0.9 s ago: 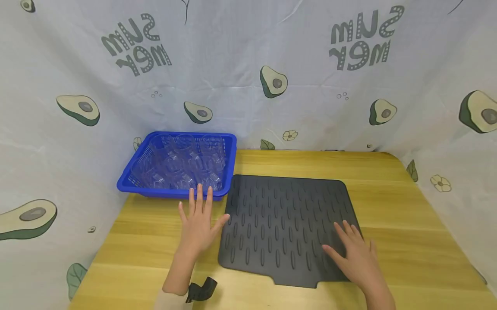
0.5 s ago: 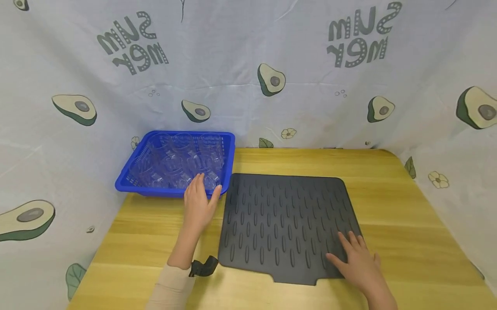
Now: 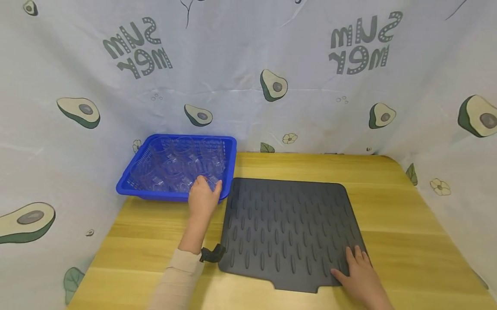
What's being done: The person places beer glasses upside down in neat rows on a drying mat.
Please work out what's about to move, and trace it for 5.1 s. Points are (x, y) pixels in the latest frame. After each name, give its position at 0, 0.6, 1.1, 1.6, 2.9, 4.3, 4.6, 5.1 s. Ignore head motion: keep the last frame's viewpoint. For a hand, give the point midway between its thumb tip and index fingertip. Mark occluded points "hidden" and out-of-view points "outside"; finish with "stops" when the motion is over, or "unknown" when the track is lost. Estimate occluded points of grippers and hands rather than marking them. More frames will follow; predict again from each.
clear beer mug with handle: (210, 174) (210, 174) (209, 173) (209, 169) (213, 165) (234, 173) (239, 176) (251, 185)
left hand: (221, 182) (223, 186) (215, 181) (208, 172) (202, 173) (220, 179) (225, 181) (237, 187)

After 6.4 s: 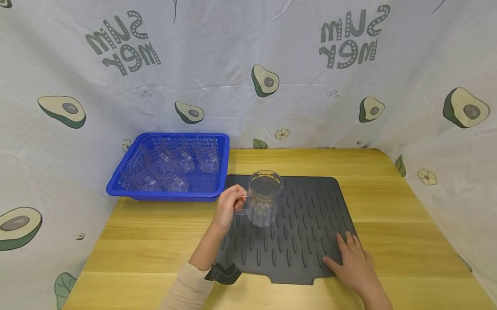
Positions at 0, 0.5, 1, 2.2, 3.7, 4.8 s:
clear beer mug with handle: (264, 198) (267, 202) (271, 204) (275, 207) (287, 230) (288, 244)
left hand: (253, 198) (256, 201) (259, 202) (262, 207) (273, 241) (273, 245)
right hand: (340, 248) (322, 232) (306, 219) (288, 223) (299, 215) (295, 217)

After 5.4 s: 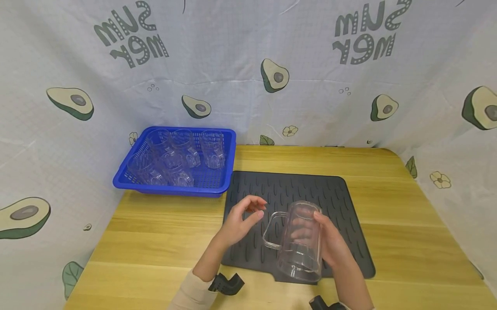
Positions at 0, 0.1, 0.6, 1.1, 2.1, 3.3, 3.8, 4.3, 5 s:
clear beer mug with handle: (301, 242) (300, 243) (297, 246) (295, 243) (301, 227) (331, 201) (340, 192) (341, 186) (339, 182)
left hand: (274, 210) (274, 209) (280, 214) (281, 218) (290, 206) (323, 182) (332, 174) (335, 169) (334, 167)
right hand: (315, 212) (314, 212) (312, 214) (310, 218) (316, 216) (347, 193) (356, 184) (359, 179) (355, 177)

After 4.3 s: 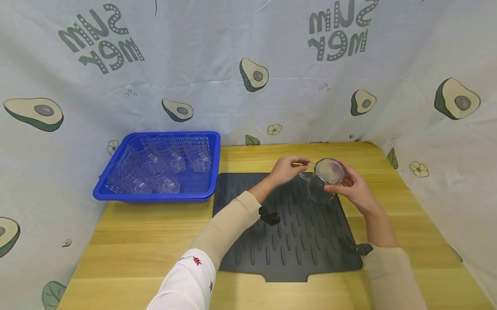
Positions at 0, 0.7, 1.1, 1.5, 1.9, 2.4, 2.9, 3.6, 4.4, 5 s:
left hand: (319, 164) (317, 162) (315, 161) (312, 163) (305, 167) (293, 171) (283, 181) (265, 189) (194, 178) (176, 181)
right hand: (341, 172) (337, 170) (337, 169) (337, 169) (336, 173) (344, 180) (343, 197) (339, 217) (334, 227) (332, 229)

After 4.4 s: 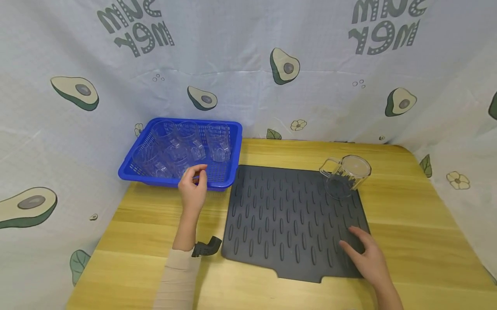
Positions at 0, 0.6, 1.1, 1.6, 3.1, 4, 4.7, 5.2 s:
clear beer mug with handle: (182, 164) (182, 164) (182, 164) (184, 160) (192, 158) (200, 155) (212, 155) (224, 159)
left hand: (214, 169) (196, 170) (199, 170) (201, 172) (193, 162) (190, 163) (198, 162) (210, 166)

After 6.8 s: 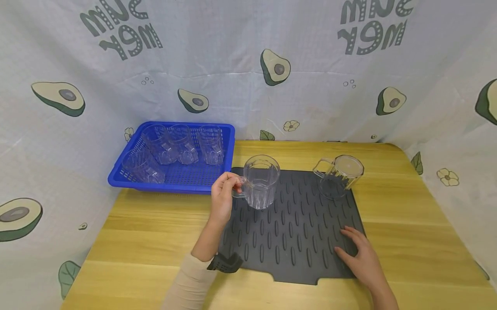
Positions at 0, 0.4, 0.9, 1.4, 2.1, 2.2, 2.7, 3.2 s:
clear beer mug with handle: (261, 182) (268, 186) (277, 193) (284, 198) (287, 200) stops
left hand: (246, 183) (255, 185) (262, 190) (269, 194) (271, 196) stops
right hand: (349, 242) (349, 242) (349, 243) (349, 240) (341, 227) (338, 223) (311, 217) (299, 222)

